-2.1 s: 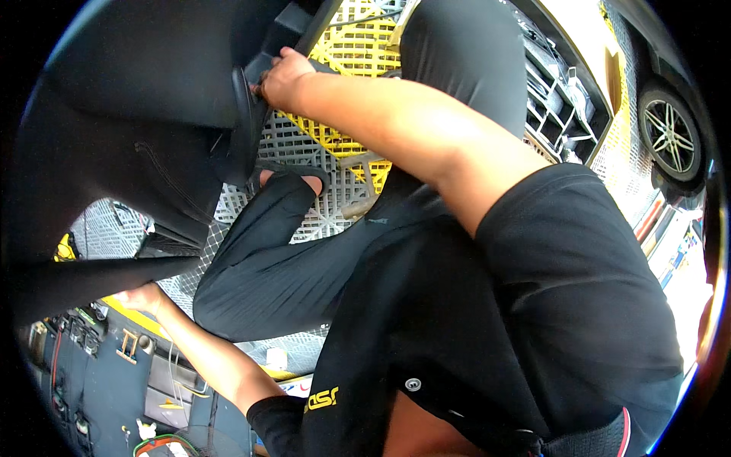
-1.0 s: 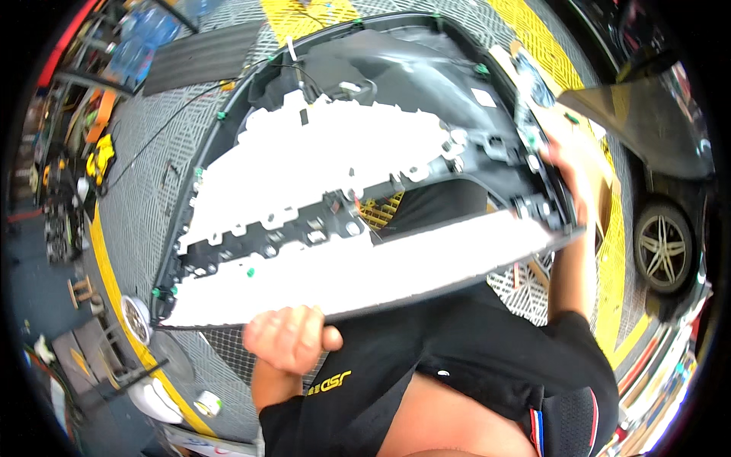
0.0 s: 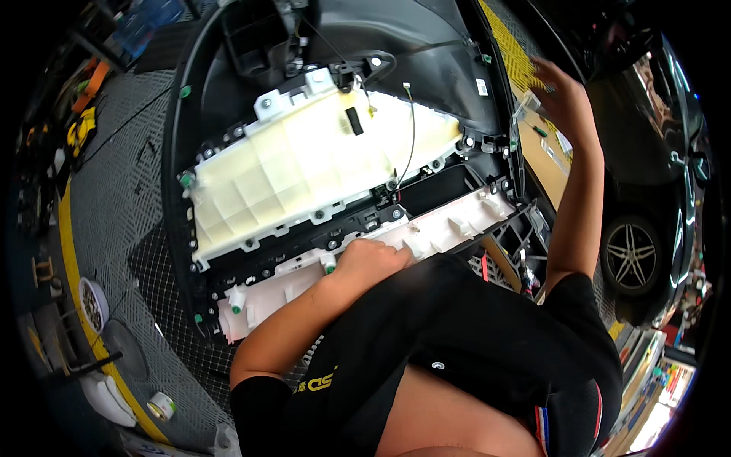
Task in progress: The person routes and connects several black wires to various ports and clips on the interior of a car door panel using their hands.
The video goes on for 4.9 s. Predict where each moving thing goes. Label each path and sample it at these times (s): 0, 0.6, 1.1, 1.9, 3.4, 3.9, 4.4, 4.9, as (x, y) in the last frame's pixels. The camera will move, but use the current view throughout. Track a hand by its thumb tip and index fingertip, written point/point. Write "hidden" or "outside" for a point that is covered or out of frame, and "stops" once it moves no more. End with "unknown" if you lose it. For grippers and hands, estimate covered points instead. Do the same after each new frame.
black car door panel: (337, 120) (327, 118) (327, 118) (327, 118) (327, 118) (328, 105) (312, 116) (267, 159)
black wiring harness with control box: (326, 43) (326, 43) (326, 43) hidden (309, 36) (356, 1) (388, 44) (346, 82)
short black wire with white connector: (412, 131) (420, 107) (381, 126) (344, 151) (357, 162) (380, 104) stops
left hand: (405, 264)/(393, 263) (369, 206)/(373, 187) (364, 137)/(362, 110) (306, 144)/(296, 130) (345, 171)/(342, 168) (353, 169)/(352, 166) (337, 190)/(336, 183) (272, 262)/(251, 246)
right hand: (529, 92)/(528, 68) (419, 91)/(412, 84) (368, 50)/(358, 50) (428, 61)/(416, 53) outside outside outside (409, 75)/(409, 75)

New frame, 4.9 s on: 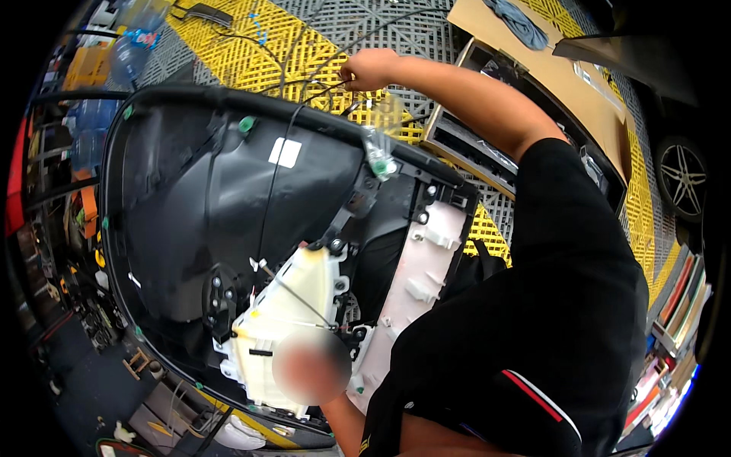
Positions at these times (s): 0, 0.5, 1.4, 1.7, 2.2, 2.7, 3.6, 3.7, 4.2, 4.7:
black car door panel: (263, 251) (258, 268) (264, 239) (248, 259) (249, 280) stops
black wiring harness with control box: (280, 154) (296, 148) outside (281, 283) (278, 312) (267, 332) (260, 394) (259, 396) (264, 392) (264, 353)
white-sleeved wire with connector: (134, 280) (134, 280) (134, 280) (134, 280) (134, 280) (134, 280) (134, 280) (134, 280) (134, 280) (140, 230)
left hand: (310, 344)/(289, 342) (309, 353)/(279, 354) (299, 317)/(288, 311) (264, 372)/(243, 349) (241, 377)/(232, 351) (265, 372)/(234, 345) (241, 363)/(226, 352) (243, 365)/(228, 359) (240, 358)/(199, 337) (190, 343)/(182, 328)
right hand: (348, 86)/(350, 80) (363, 72)/(362, 83) unknown

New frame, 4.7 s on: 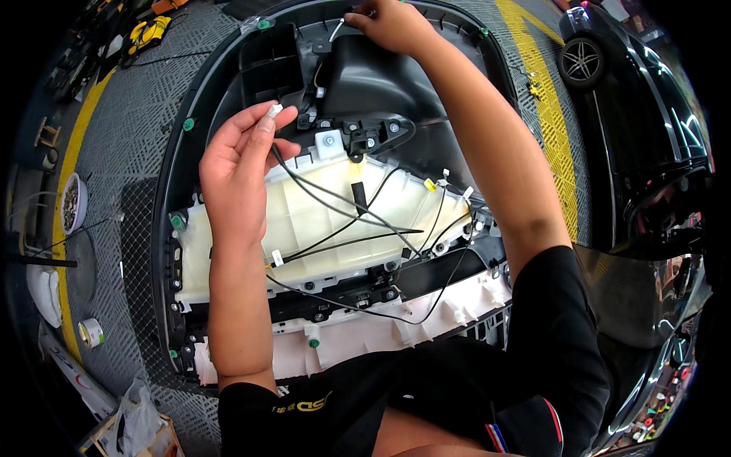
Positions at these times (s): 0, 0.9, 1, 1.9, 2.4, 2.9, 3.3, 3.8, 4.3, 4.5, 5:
black car door panel: (348, 171) (348, 171) (348, 171) (348, 171) (348, 171) (348, 171) (348, 171) (358, 176) (371, 182) (384, 206) (384, 206)
black wiring harness with control box: (354, 223) (349, 224) (350, 223) (351, 221) (349, 224) (348, 226) (349, 222) (373, 217) (357, 232) (369, 239) (382, 229)
white-sleeved wire with connector: (336, 32) (301, 48) (298, 52) (310, 106) (312, 109) (306, 129) (285, 101) (277, 83) (310, 105) stops
left hand: (266, 120)/(274, 104) (258, 122)/(266, 103) (256, 124)/(263, 104) (278, 128)/(279, 114) (281, 131)/(283, 124) (292, 139)/(287, 131) (247, 126)/(238, 98) (222, 112)/(206, 88) (274, 125)/(256, 79) (360, 178)/(376, 129) (378, 173)/(402, 139)
right hand: (350, 17)/(364, 14) (300, 24)/(308, 12) (297, 34)/(302, 24) (300, 120)/(296, 112) (310, 124)/(300, 117) (309, 140)/(304, 129) (360, 80)/(355, 65) (471, 224)/(476, 195) (489, 219)/(485, 204) (501, 208)/(502, 197) (477, 146)/(472, 146)

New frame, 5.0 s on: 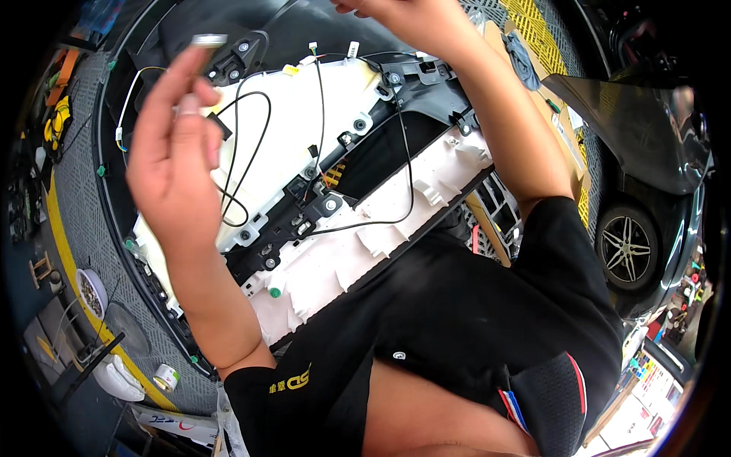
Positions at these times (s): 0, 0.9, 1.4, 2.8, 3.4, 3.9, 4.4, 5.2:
black car door panel: (246, 109) (246, 109) (246, 109) (246, 109) (246, 109) (246, 109) (246, 109) (213, 146)
black wiring harness with control box: (257, 149) (241, 172) (243, 169) (243, 165) (242, 169) (243, 174) (246, 179) (227, 184)
short black wire with white connector: (322, 103) (326, 119) (327, 120) (332, 126) (333, 126) (330, 126) (334, 130) (320, 101)
left hand: (195, 105)/(200, 54) (234, 106)/(227, 82) (251, 116)/(238, 93) (254, 114)/(244, 92) (254, 114)/(245, 92) (258, 122)/(253, 100) (271, 130)/(271, 108) (81, 193)/(72, 167)
right hand: outside (271, 94)/(260, 84) (280, 93)/(268, 87) (292, 105)/(293, 89) (292, 100)/(294, 89) (292, 112)/(284, 92) (297, 124)/(288, 103) (339, 11)/(331, 1)

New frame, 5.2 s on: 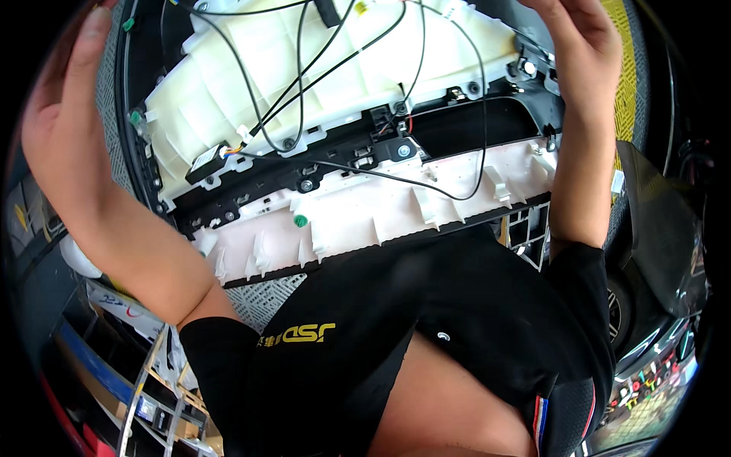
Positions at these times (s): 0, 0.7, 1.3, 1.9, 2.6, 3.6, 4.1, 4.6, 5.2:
black car door panel: (326, 23) (318, 22) (345, 4) outside outside (355, 2) outside outside outside
black wiring harness with control box: (314, 86) (314, 86) (314, 86) (314, 86) (314, 86) outside outside (447, 10) (495, 23)
right hand: outside (540, 377)/(514, 390) (528, 12)/outside (528, 76)/(546, 61) (547, 109)/(571, 95) (531, 83)/(553, 64) (533, 86)/(554, 69) (580, 95)/(582, 81) (626, 62)/(632, 33)

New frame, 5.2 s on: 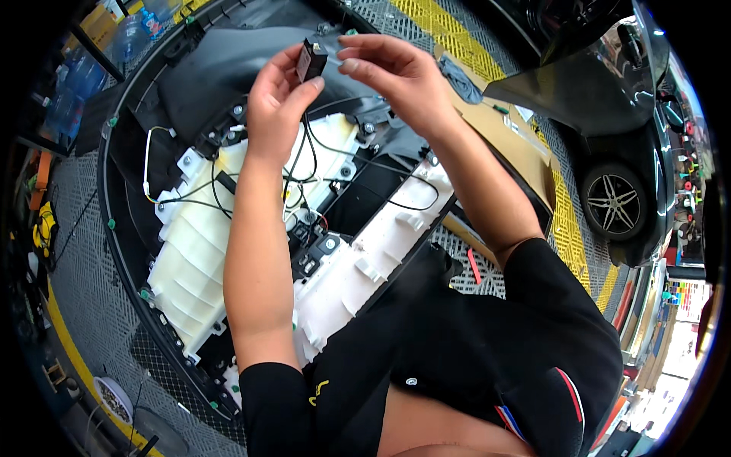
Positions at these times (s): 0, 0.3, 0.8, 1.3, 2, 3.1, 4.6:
black wiring harness with control box: (308, 126) (315, 120) (320, 119) (318, 121) (303, 127) (306, 153) (307, 150)
left hand: (319, 79)/(304, 47) (323, 78)/(307, 44) (324, 79)/(308, 43) (325, 79)/(306, 44) (295, 67)/(260, 57) (456, 174)/(470, 164) (444, 168)/(437, 173)
right hand: (351, 70)/(343, 47) (328, 59)/(323, 47) (330, 55)/(323, 47) (330, 56)/(327, 42) (334, 45)/(334, 42) (310, 94)/(312, 87) (307, 106)/(294, 42)

